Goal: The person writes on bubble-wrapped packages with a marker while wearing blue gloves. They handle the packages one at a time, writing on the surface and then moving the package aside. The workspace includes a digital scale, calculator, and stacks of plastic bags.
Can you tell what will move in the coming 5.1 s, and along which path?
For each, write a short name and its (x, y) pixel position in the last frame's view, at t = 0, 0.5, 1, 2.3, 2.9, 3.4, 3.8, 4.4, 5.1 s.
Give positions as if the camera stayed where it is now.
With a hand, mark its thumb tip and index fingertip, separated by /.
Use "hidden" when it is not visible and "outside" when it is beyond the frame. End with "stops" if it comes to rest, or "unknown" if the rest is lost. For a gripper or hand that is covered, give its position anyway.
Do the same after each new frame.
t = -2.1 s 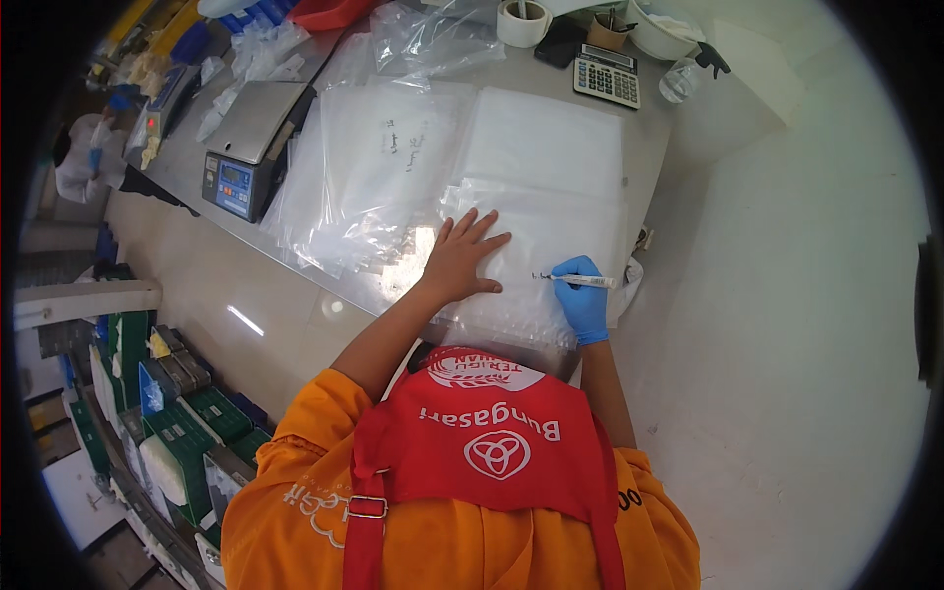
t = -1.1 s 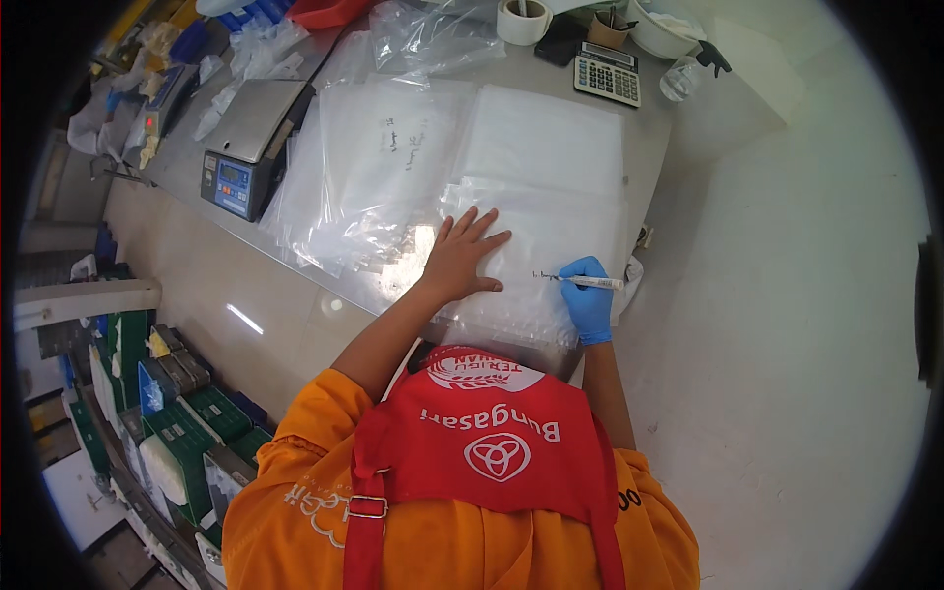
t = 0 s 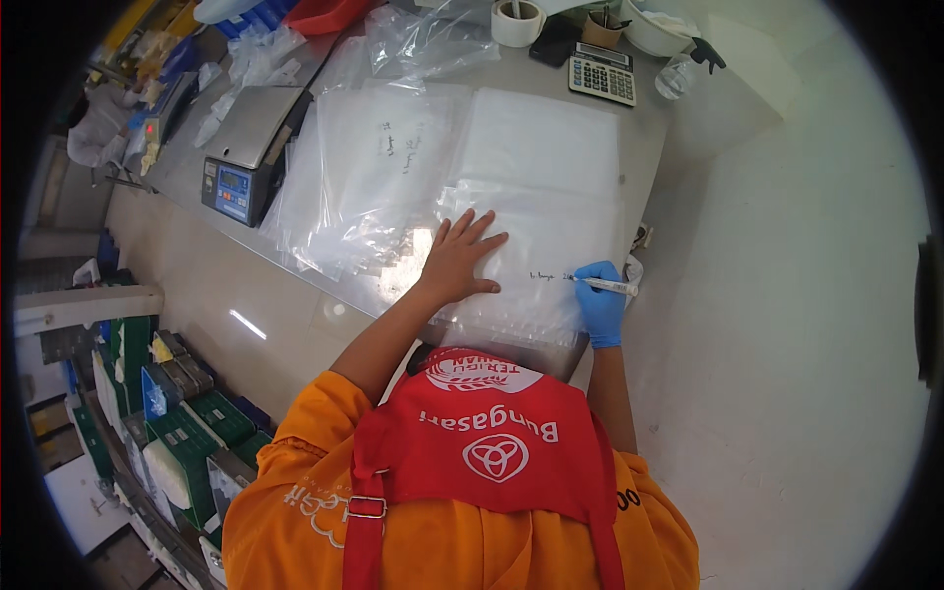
white marker pen: (605, 285) (627, 281) (644, 302) (601, 265) (572, 273) (579, 278) (581, 281) (588, 281) (596, 283)
clear plastic bag: (528, 263) (526, 260) (534, 261) (378, 172) stops
right hand: (581, 281)/(582, 277) (600, 270)/(603, 265) (617, 306)/(617, 298) (575, 258)/(580, 249) (550, 275)/(552, 271) (557, 276)/(558, 272) (561, 277)/(561, 273) (565, 278)/(568, 275) (570, 278)/(574, 276)

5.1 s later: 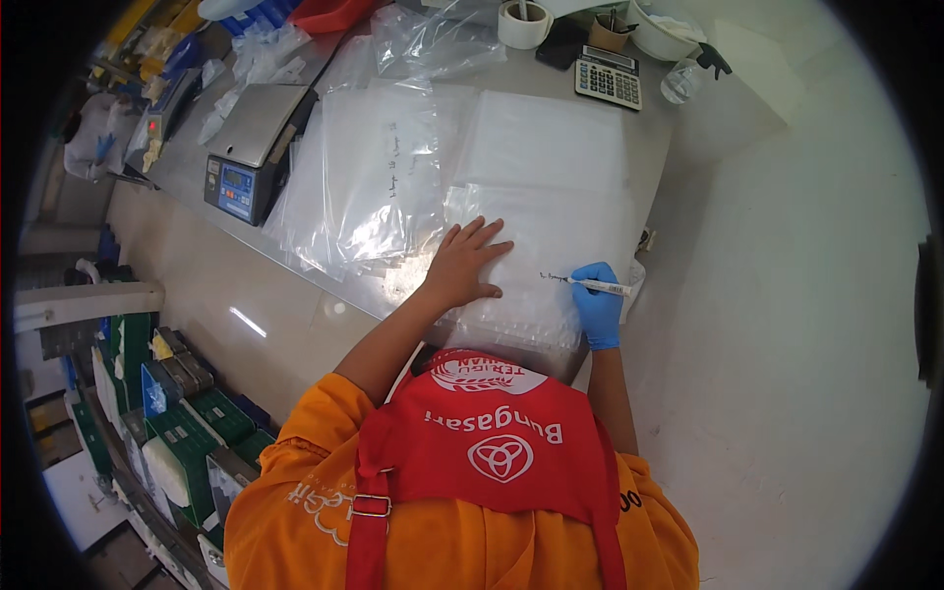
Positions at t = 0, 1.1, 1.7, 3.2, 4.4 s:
white marker pen: (599, 286) (616, 289) (620, 289) (580, 301) (571, 270)
clear plastic bag: (534, 264) (534, 264) (532, 264) (541, 250) (398, 172)
right hand: (574, 281)/(577, 279) (592, 281)/(594, 279) (597, 278)/(599, 276) (559, 313)/(557, 301) (547, 269)/(548, 263)

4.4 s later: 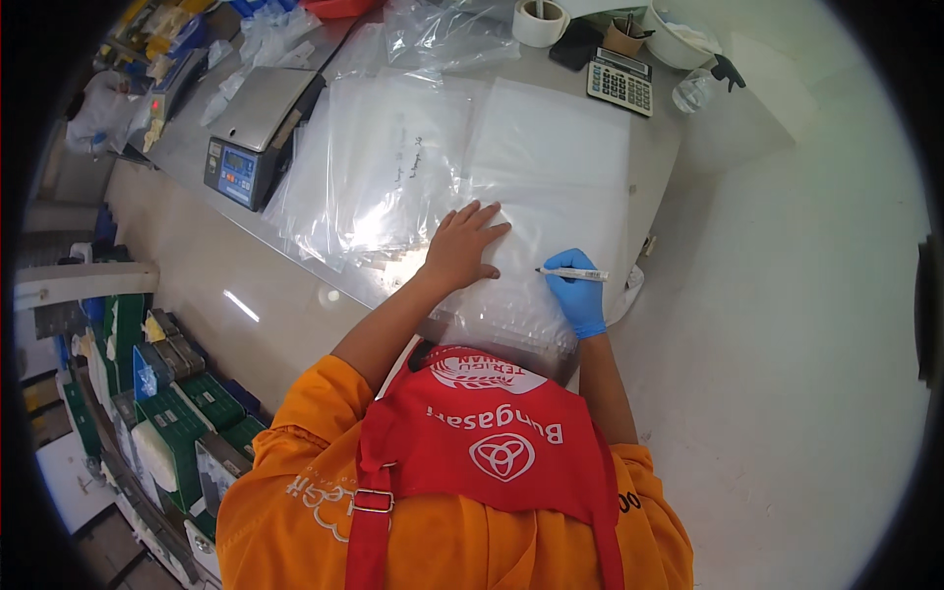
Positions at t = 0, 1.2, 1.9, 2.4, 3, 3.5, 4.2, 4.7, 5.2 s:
white marker pen: (572, 273) (575, 281) (583, 281) (587, 282) (592, 283) (602, 286) (609, 285) (642, 283) (616, 276)
clear plastic bag: (537, 261) (537, 261) (537, 261) (537, 261) (537, 261) (537, 261) (537, 261) (531, 245) (392, 164)
right hand: (549, 270)/(550, 265) (554, 275)/(554, 272) (560, 277)/(561, 274) (564, 278)/(565, 275) (568, 278)/(569, 275) (580, 278)/(581, 277) (586, 275)/(588, 273) (620, 270)/(623, 265) (591, 262)/(597, 255)

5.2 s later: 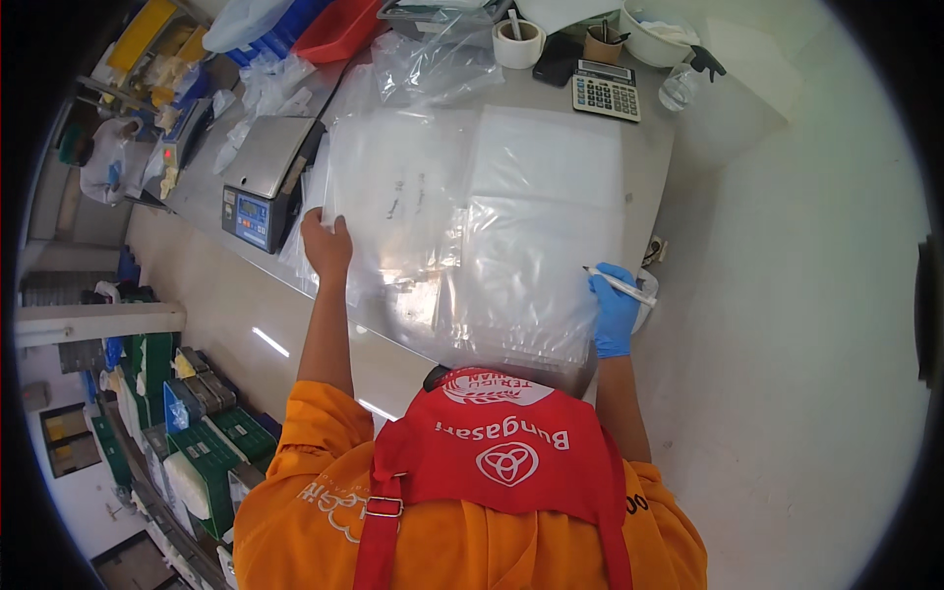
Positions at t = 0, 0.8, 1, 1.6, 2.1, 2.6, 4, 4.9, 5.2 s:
white marker pen: (621, 286) (573, 286) (572, 290) (575, 291) (582, 290) (587, 292) (599, 297) (615, 298) (619, 297)
left hand: (340, 216)/(324, 208) (505, 312)/(518, 265) stops
right hand: (595, 275)/(600, 267) (551, 285)/(552, 281) (550, 288)/(552, 284) (555, 290)/(555, 287) (561, 290)/(560, 286) (565, 291)/(565, 289) (575, 294)/(575, 291) (591, 294)/(592, 292) (594, 292)/(595, 290)

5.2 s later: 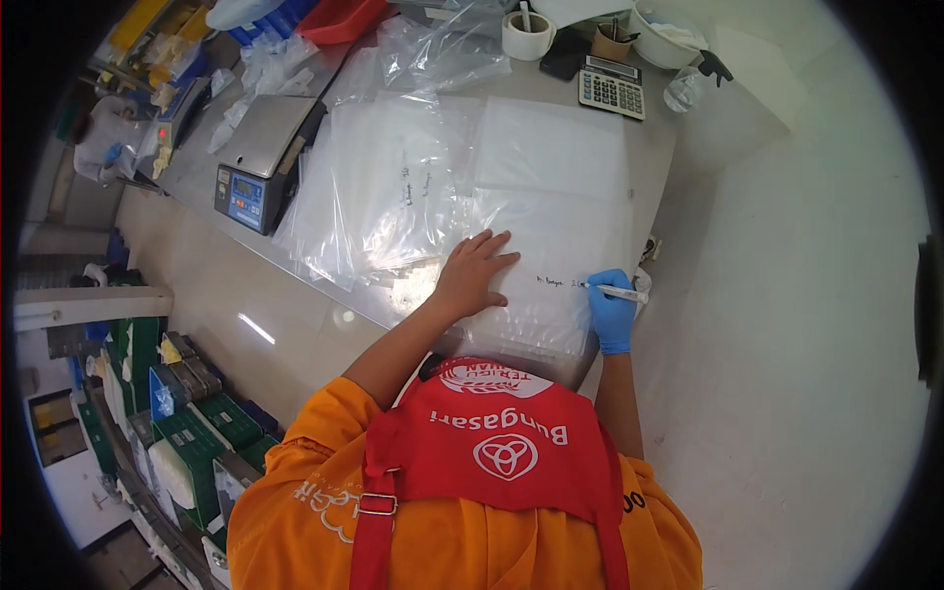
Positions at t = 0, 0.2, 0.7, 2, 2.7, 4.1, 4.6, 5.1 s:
white marker pen: (617, 292) (614, 292) (663, 300) (614, 290) (573, 285) (582, 291) (587, 291) (593, 293)
clear plastic bag: (541, 270) (541, 270) (544, 254) (399, 188) stops
left hand: (501, 302)/(516, 255) (504, 304)/(515, 261) (513, 250)/(505, 249) (337, 199)/(310, 190) (495, 302)/(509, 252) unknown
right hand: (591, 287)/(593, 285) (590, 286)/(592, 283) (637, 293)/(638, 287) (591, 288)/(591, 282) (553, 283)/(554, 278) (561, 288)/(561, 285) (564, 286)/(566, 284) (568, 290)/(569, 288)

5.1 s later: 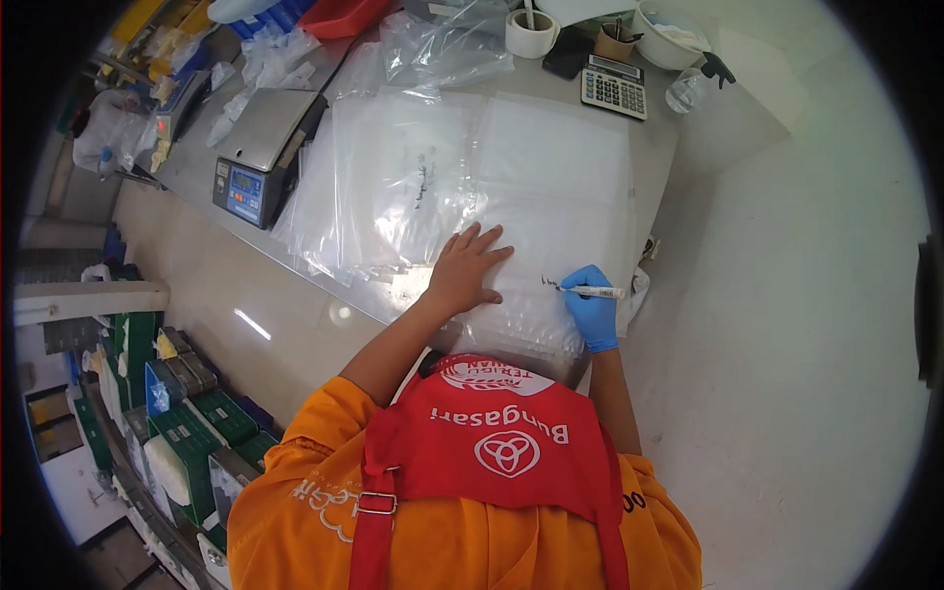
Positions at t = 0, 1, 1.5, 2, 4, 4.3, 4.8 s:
white marker pen: (593, 291) (604, 292) (606, 293) (615, 294) (578, 276) (573, 279) (573, 283)
clear plastic bag: (541, 268) (541, 268) (541, 268) (539, 271) (422, 177) stops
right hand: (567, 288)/(568, 286) (583, 285)/(583, 284) (586, 288)/(588, 285) (592, 284)/(595, 281) (558, 273)/(561, 267) (550, 277)/(553, 271) (552, 279)/(553, 274)

